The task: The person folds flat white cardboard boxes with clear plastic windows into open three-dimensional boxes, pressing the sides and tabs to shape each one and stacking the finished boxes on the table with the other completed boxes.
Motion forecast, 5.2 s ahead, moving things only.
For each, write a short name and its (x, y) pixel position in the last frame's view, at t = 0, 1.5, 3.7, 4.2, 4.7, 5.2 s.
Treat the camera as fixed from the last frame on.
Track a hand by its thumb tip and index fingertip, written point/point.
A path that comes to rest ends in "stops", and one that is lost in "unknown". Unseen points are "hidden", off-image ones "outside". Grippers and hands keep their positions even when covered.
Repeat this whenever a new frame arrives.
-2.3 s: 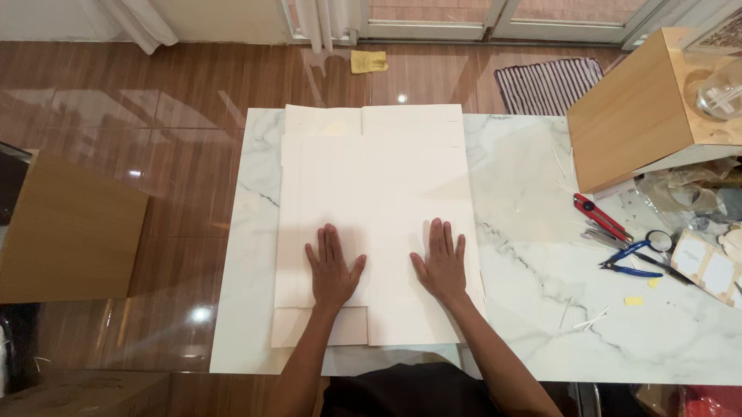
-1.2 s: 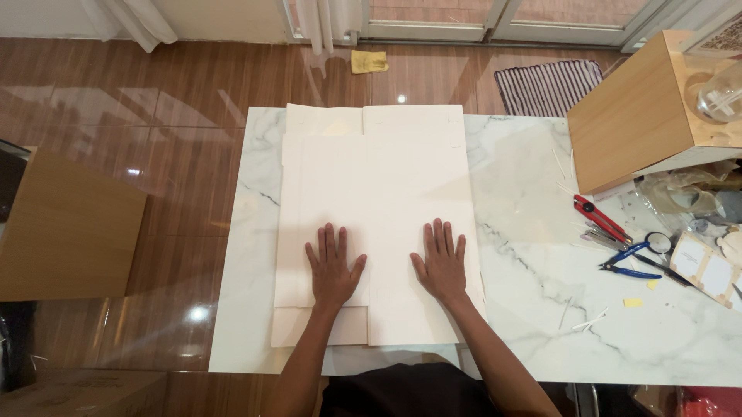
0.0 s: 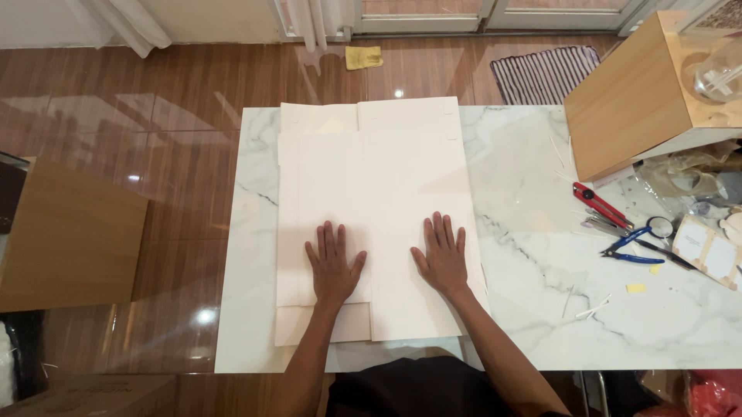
white cardboard box with clear window: (376, 220) (384, 213) (552, 192) (524, 178) (485, 159) (490, 204)
left hand: (363, 253)/(339, 225) (323, 224)/(320, 231) (416, 308)/(401, 252) (457, 384)/(513, 333) (339, 258)/(402, 203) (359, 297)/(395, 304)
right hand: (415, 249)/(430, 220) (449, 266)/(470, 239) unknown

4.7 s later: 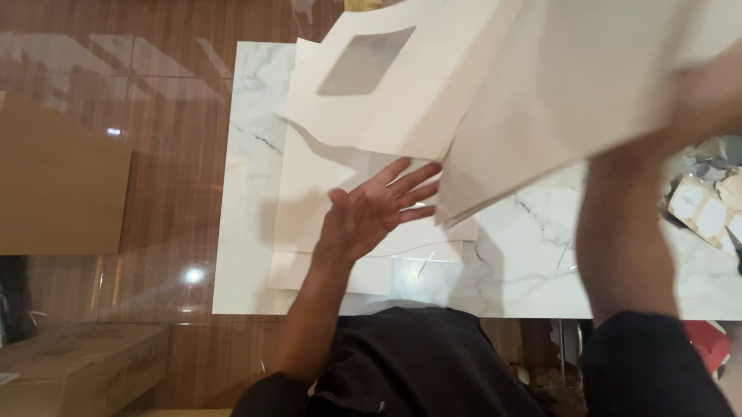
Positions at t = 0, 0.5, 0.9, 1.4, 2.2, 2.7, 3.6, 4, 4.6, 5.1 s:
white cardboard box with clear window: (499, 104) (499, 154) (489, 167) (478, 180) (367, 181) (372, 185) (385, 193) (386, 188) (386, 191) (391, 174)
left hand: (345, 198)/(408, 150) (357, 249)/(391, 258) (372, 247)/(389, 245) (349, 226)/(360, 223) (260, 204)/(235, 186) (256, 213)/(241, 193) (252, 203)/(255, 184) (276, 214)/(261, 199) (281, 214)/(258, 196) (293, 213)/(275, 200)
right hand: outside (527, 250)/(536, 221) (514, 275)/(535, 253) (507, 274)/(510, 247) (485, 200)/(515, 184) (484, 207)/(486, 203) (539, 228)/(502, 214) (502, 229)/(506, 215) (461, 230)/(478, 184) (420, 188)/(438, 152)

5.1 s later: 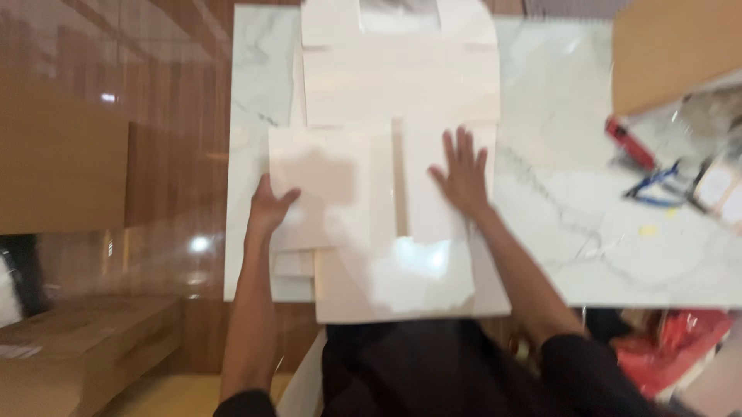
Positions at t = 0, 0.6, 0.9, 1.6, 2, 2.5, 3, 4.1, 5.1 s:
white cardboard box with clear window: (400, 151) (395, 145) (400, 146) (418, 154) (418, 160) (416, 161) (409, 164) stops
left hand: (299, 191)/(280, 177) (302, 179)/(270, 152) (359, 195)/(334, 168) (411, 174)/(373, 141) (320, 213)/(301, 180) (313, 199)/(315, 196) (332, 271)/(319, 264) (333, 279)/(310, 266) (321, 275)/(325, 254)
right hand: (430, 166)/(449, 128) (426, 165)/(446, 131) (510, 173)/(501, 169) (519, 178)/(526, 178) (545, 219)/(557, 212) (503, 276)/(509, 268) (484, 274)/(495, 262) (490, 273)/(491, 269) (453, 321)/(447, 262)

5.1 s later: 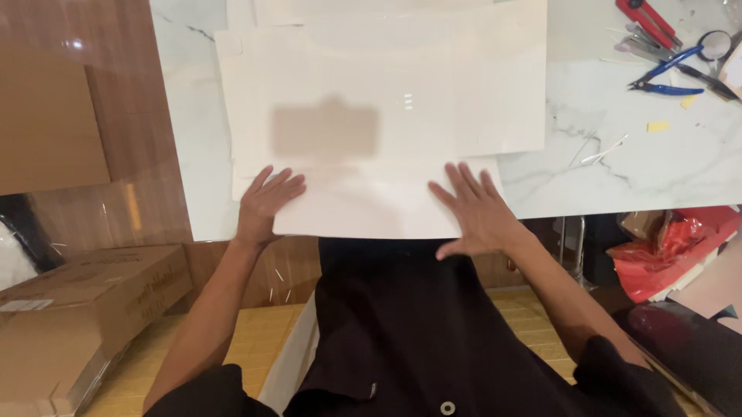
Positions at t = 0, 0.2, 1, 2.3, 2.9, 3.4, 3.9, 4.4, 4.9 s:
white cardboard box with clear window: (383, 81) (376, 92) (378, 81) (375, 113) (364, 111) (379, 109) (380, 106) (403, 182) (375, 107)
left hand: (304, 209)/(304, 188) (301, 204)/(287, 192) (372, 157)/(345, 122) (272, 56)/(244, 40) (277, 49)/(250, 40) (296, 38)/(275, 23) (277, 58)/(279, 41) (278, 137)/(295, 130) (249, 36)/(234, 3)
right hand: (446, 244)/(436, 185) (461, 231)/(442, 206) (407, 159)/(411, 102) (443, 21)/(471, 8) (373, 24)/outside (479, 14)/(469, 2) (484, 22)/(481, 7) (473, 101)/(470, 78) (486, 6)/outside

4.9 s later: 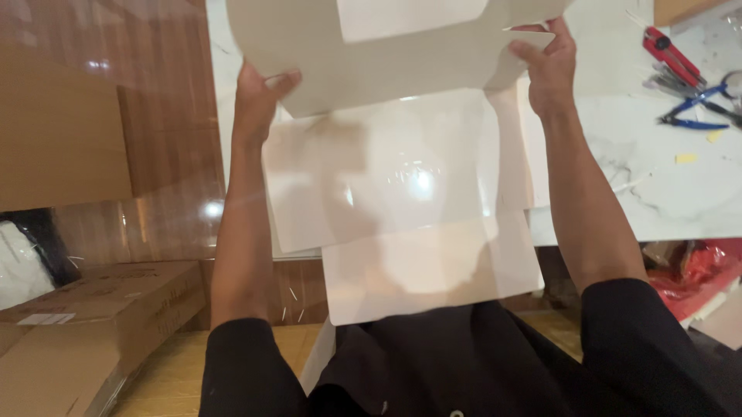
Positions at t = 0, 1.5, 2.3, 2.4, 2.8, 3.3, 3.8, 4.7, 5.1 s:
white cardboard box with clear window: (406, 133) (396, 137) (405, 148) (399, 156) (395, 162) (403, 151) (412, 198) (418, 211) (420, 216)
left hand: (293, 66)/(280, 35) (389, 23)/outside (417, 90)/(408, 42) (414, 105)/(408, 51) outside/(317, 21) (284, 60)/(304, 28) (337, 85)/(317, 90) (331, 94)/(305, 62) (331, 100)/(302, 58)
right hand: (514, 43)/(528, 13) (375, 117)/(369, 78) (394, 137)/(398, 105) (394, 135)/(400, 103) (458, 230)/(477, 206) (511, 281)/(495, 269) (628, 376)/(572, 361) (474, 69)/(497, 51) (477, 79)/(500, 59)

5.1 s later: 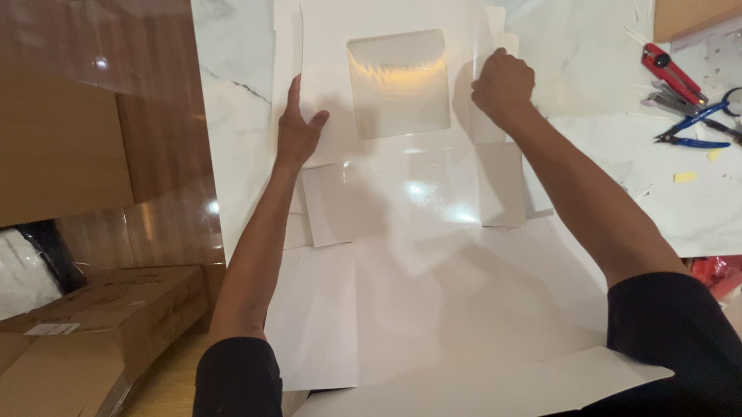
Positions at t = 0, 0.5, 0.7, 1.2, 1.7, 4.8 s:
white cardboard box with clear window: (417, 226) (414, 227) (412, 227) (411, 224) (412, 213) (403, 247)
left hand: (327, 112)/(297, 70) (330, 110)/(298, 68) (330, 111)/(296, 74) (325, 99)/(284, 71) (369, 86)/(336, 52) (339, 38)/(350, 27)
right hand: (475, 87)/(498, 67) (453, 53)/(473, 19) (424, 60)/(461, 15) (488, 70)/(494, 55) (481, 69)/(488, 56) (444, 35)/(441, 25)

